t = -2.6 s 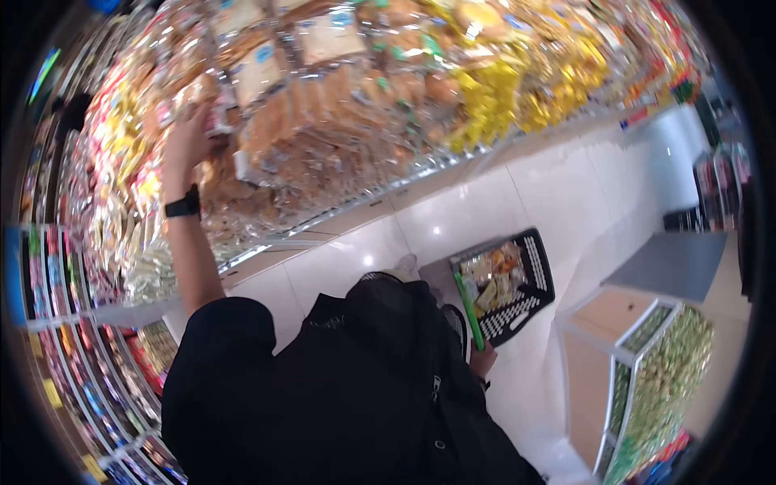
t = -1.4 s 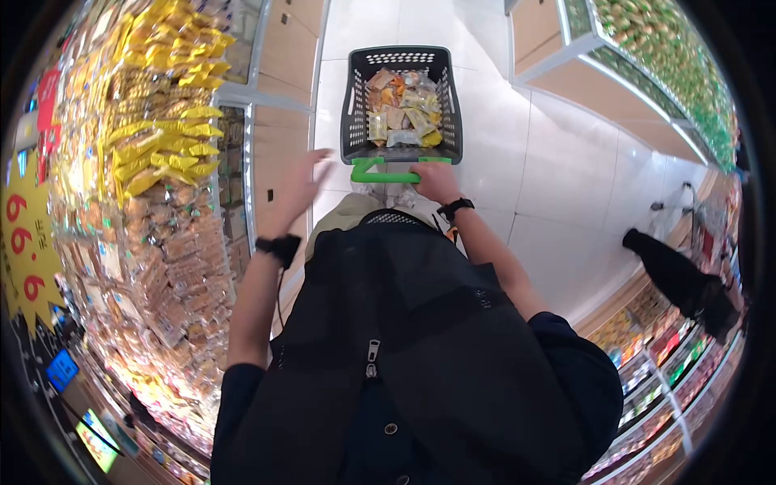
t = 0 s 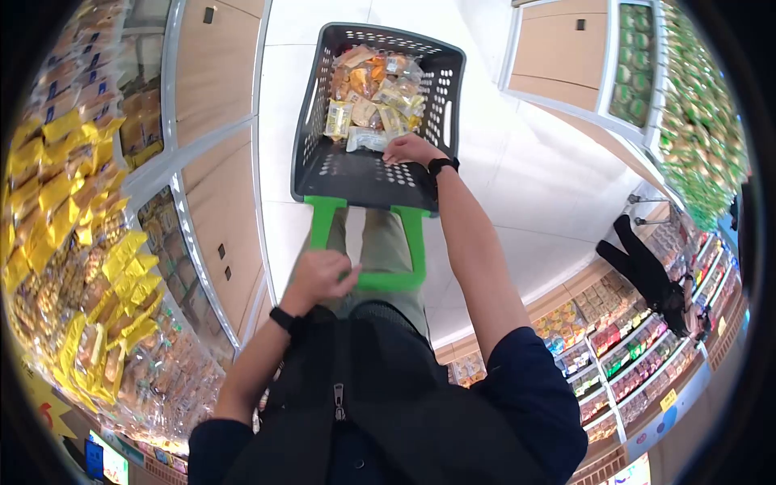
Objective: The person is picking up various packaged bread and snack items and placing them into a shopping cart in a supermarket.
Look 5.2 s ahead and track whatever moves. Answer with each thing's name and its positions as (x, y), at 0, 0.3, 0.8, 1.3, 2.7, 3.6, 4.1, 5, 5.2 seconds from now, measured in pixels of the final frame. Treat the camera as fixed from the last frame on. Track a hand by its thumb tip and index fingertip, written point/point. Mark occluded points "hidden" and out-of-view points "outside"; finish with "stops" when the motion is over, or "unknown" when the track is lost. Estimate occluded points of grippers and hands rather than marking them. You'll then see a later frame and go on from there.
black shopping basket cart with green handle: (377, 127) (373, 101) (364, 92) (373, 73) (417, 259) (332, 303) (337, 321) (342, 297) (334, 296)
clear pack of sliced sandwich bread: (365, 113) (365, 113) (360, 113) (373, 80) (250, 241) (190, 388) (184, 383) (183, 417) (173, 447)
left hand: (355, 263)/(344, 269) (348, 246)/(336, 250) (345, 233)/(335, 234) (351, 226)/(335, 235) (261, 446)/(234, 438) (210, 470)/(200, 463) (193, 466)/(182, 456) (192, 476)/(184, 470) outside
right hand: (387, 148)/(385, 153) (362, 108)/(364, 97) (359, 98)/(365, 84) (379, 64)/(381, 65) (356, 306)/(330, 287) (327, 310)/(338, 296) (330, 328)/(341, 321) (326, 317)/(335, 301) (319, 314)/(328, 297)

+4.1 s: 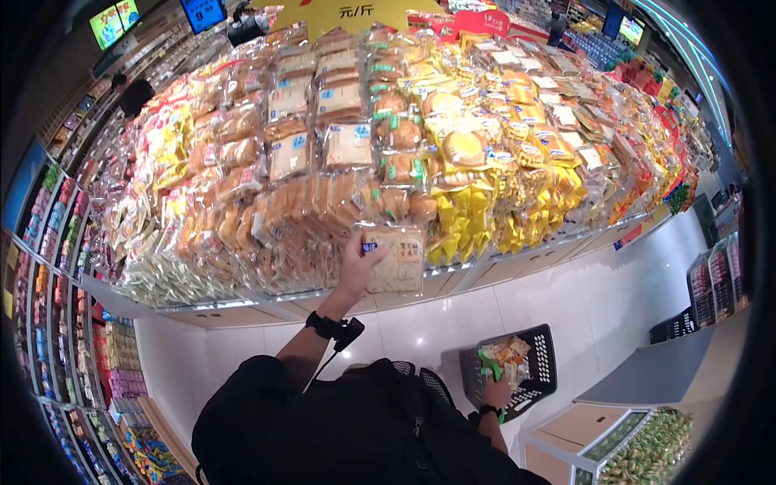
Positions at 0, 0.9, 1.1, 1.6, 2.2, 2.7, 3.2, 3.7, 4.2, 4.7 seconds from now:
black shopping basket cart with green handle: (510, 370) (529, 362) (520, 362) (499, 361) (487, 349) (493, 352) (493, 360) (498, 359) (512, 360) (541, 360)
clear pack of sliced sandwich bread: (393, 258) (379, 241) (325, 193) (267, 91) (286, 88) (262, 62) (276, 78) (288, 87) (292, 88) hidden
left hand: (385, 244)/(379, 227) (365, 227)/(353, 213) (316, 181)/(302, 166) (257, 67)/(259, 67) (275, 76)/(258, 66) (245, 54)/(232, 50) (253, 67)/(238, 65) (287, 87)/(281, 80) (286, 105)/(290, 97) (508, 183)/(506, 187)
right hand: (492, 373)/(498, 376) (499, 367)/(505, 367) (492, 364)/(497, 366) (484, 355)/(490, 359) (478, 342)/(487, 346) (483, 346)/(491, 350) (483, 352)/(489, 357) (487, 349)/(494, 352) (495, 346)/(504, 352) (511, 351)/(511, 355)

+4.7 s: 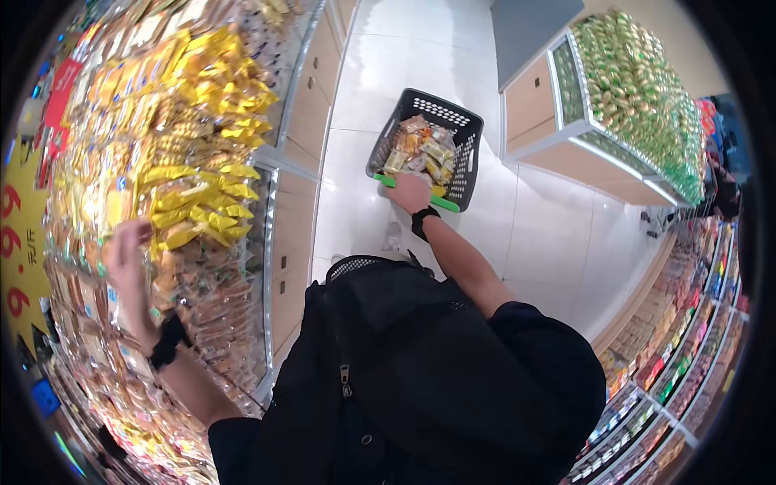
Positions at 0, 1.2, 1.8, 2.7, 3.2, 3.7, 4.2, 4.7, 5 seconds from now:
black shopping basket cart with green handle: (426, 148) (434, 95) (455, 67) (441, 23) (434, 17) (426, 23) (431, 17) (449, 16) (449, 16)
yellow cake snack packet: (436, 153) (436, 153) (436, 153) (436, 153) (436, 153) (432, 59) (429, 45) outside outside
left hand: (134, 227)/(142, 219) (432, 134)/(423, 131) (460, 93)/(450, 91) (458, 30)/(447, 43) (447, 31)/(442, 34) (440, 36)/(436, 37) (441, 32)/(438, 31) (453, 6)/(448, 8) outside
right hand: (390, 183)/(397, 182) (450, 137)/(452, 138) (471, 98)/(473, 101) (470, 41)/(467, 44) (435, 40)/(437, 43) (430, 52)/(427, 46) (431, 45)/(434, 44) outside outside

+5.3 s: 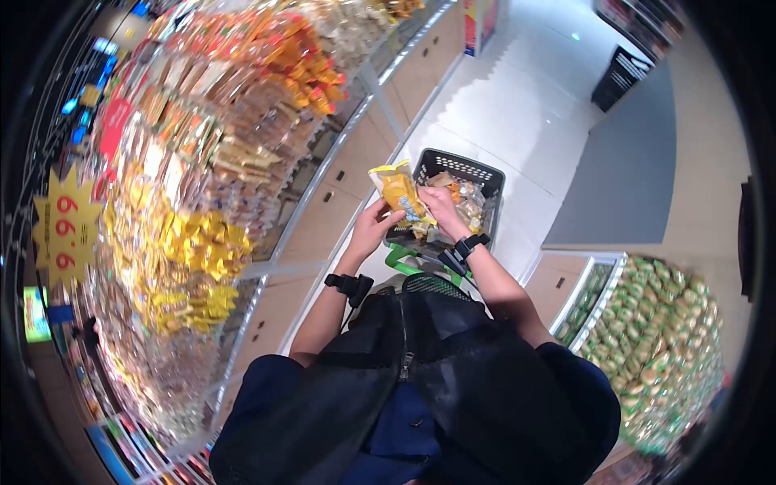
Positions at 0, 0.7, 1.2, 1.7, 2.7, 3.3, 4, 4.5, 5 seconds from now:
black shopping basket cart with green handle: (451, 206) (435, 218) (412, 226) (398, 268) (339, 341) (308, 375) (292, 397) (285, 402) (276, 407)
yellow cake snack packet: (401, 193) (323, 216) (248, 245) (243, 314) (192, 370) (183, 392) (197, 423) (178, 434) (149, 423)
left hand: (402, 211)/(401, 195) (311, 233)/(307, 214) (233, 264)/(242, 241) (234, 329)/(235, 304) (181, 372)/(183, 366) (174, 392)/(177, 388) (187, 424)/(189, 422) (170, 435)/(171, 432) (144, 427)/(142, 424)
right hand: (418, 186)/(410, 196) (395, 254)/(403, 255) (372, 262)/(389, 272) (344, 302)/(358, 311) (288, 376)/(302, 376) (260, 397)/(266, 394) (253, 421)/(255, 419) (255, 430)/(257, 428) (244, 430)/(249, 430)

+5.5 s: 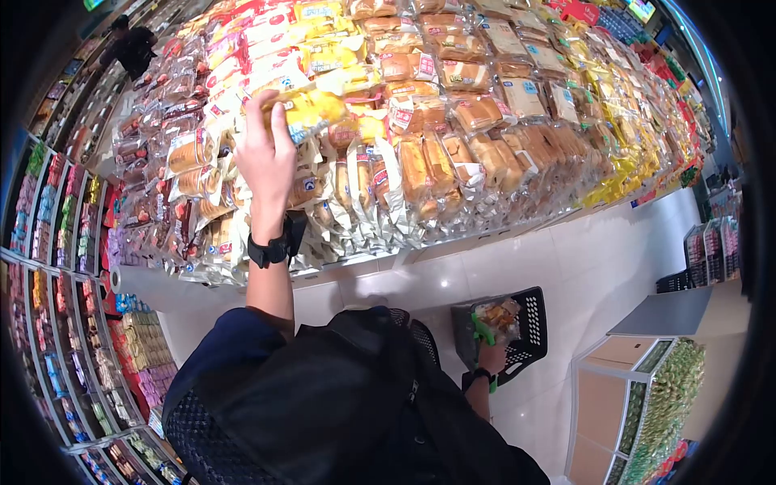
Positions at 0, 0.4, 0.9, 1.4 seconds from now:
black shopping basket cart with green handle: (500, 331) (500, 337) (505, 337) (515, 333)
yellow cake snack packet: (310, 114) (341, 112) (360, 119) (361, 120)
left hand: (278, 104)/(273, 91) (321, 87)/(320, 76) (348, 109)/(343, 83) (386, 156)/(372, 142)

